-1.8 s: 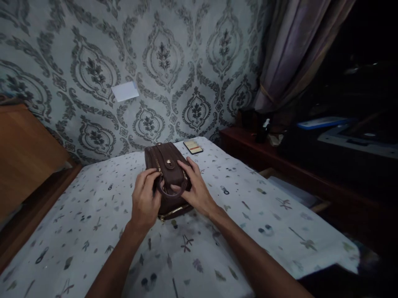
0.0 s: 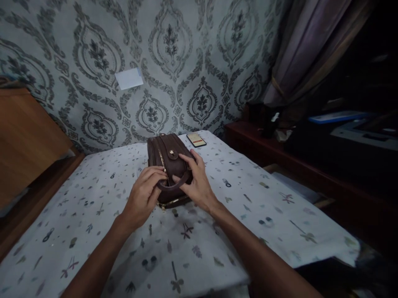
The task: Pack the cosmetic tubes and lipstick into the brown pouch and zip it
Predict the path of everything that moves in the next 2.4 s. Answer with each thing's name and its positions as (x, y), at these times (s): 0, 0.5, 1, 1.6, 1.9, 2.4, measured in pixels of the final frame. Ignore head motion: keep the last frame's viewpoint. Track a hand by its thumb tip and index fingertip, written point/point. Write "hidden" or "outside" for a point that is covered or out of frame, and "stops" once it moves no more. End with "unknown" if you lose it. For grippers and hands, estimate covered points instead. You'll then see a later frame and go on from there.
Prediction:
brown leather pouch: (170, 168) (170, 167) (175, 164) (177, 164) (175, 164) (174, 168)
left hand: (162, 182)/(170, 182) (163, 187)/(171, 185) (187, 186)/(194, 177) (191, 195)/(199, 187) (185, 195)/(194, 186) (165, 178)/(167, 176)
right hand: (173, 176)/(178, 156) (177, 172)/(182, 154) (194, 162)/(186, 151) unknown

